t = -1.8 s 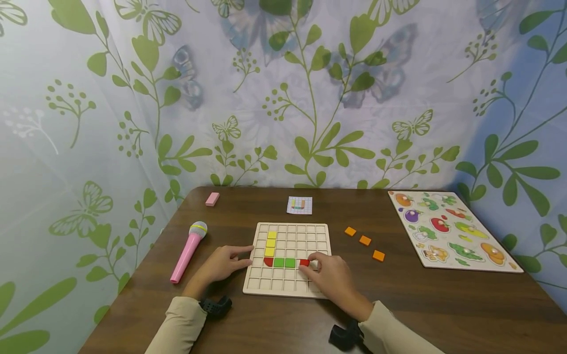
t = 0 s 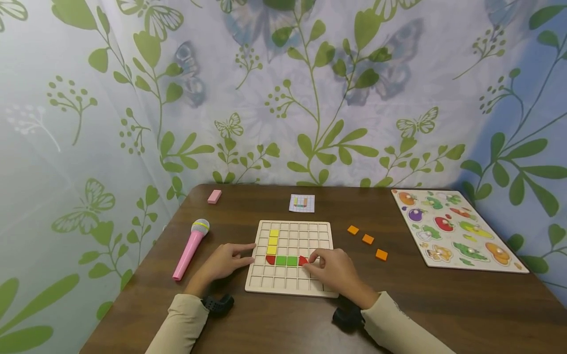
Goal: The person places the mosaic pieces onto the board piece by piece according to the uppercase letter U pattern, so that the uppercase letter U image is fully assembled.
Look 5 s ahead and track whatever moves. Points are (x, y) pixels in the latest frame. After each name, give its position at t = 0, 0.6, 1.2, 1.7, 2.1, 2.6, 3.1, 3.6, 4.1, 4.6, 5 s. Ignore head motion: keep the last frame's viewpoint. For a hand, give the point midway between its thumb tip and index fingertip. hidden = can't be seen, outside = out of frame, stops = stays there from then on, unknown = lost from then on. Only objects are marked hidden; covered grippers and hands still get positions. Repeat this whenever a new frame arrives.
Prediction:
right hand: (310, 266) (305, 263) (308, 262) (307, 262) (306, 262) (308, 262) (321, 251) (344, 236) (359, 232) stops

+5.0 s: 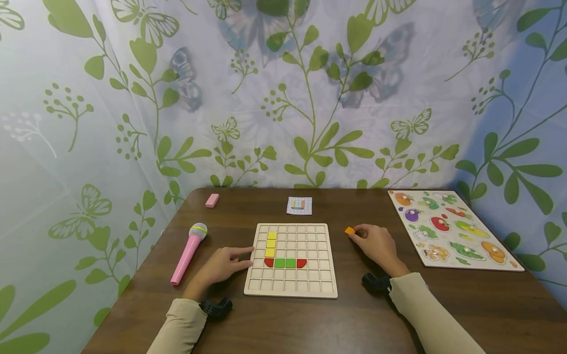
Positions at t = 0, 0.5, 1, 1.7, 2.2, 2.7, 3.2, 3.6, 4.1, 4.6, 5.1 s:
orange square mosaic tile: (350, 231) (350, 232) (348, 230) (330, 236) (317, 243) (305, 250) (302, 253) stops
right hand: (357, 233) (357, 233) (354, 233) (335, 238) (322, 245) (309, 253) (307, 255) (306, 256) (307, 256) (310, 254) (327, 251)

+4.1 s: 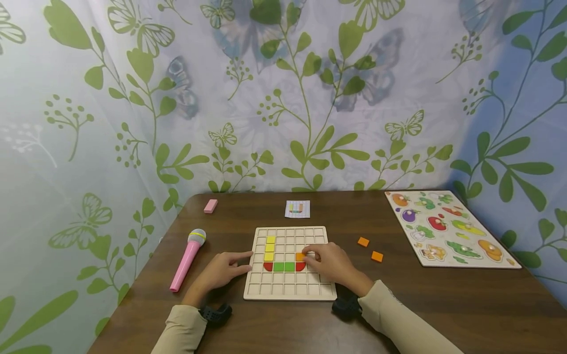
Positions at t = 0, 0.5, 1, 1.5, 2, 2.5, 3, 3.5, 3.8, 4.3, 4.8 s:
orange square mosaic tile: (377, 257) (377, 257) (377, 257) (376, 256) (375, 256) (375, 255) (375, 254) (369, 253) (360, 249) (343, 249) (318, 246)
right hand: (306, 258) (309, 257) (326, 253) (362, 249) (377, 251) (378, 255) (378, 256) (371, 254) (363, 251) (345, 251) (318, 250)

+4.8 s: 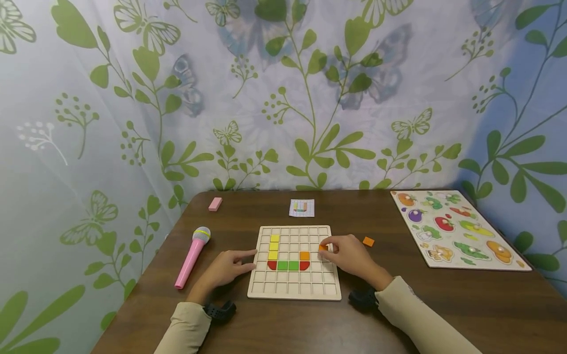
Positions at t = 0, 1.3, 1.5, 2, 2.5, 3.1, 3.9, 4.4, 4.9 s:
orange square mosaic tile: (323, 247) (304, 245) stops
right hand: (323, 251) (304, 248) (304, 248) (304, 248) (308, 246) (337, 247) (367, 243) (373, 243) (373, 244)

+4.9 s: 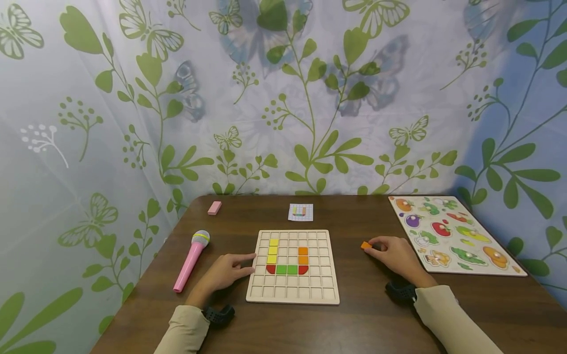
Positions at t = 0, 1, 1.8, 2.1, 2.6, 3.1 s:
orange square mosaic tile: (365, 246) (345, 243) (321, 244) (316, 245) (309, 243) (303, 242)
right hand: (371, 248) (351, 246) (325, 246) (319, 247) (313, 246) (306, 244)

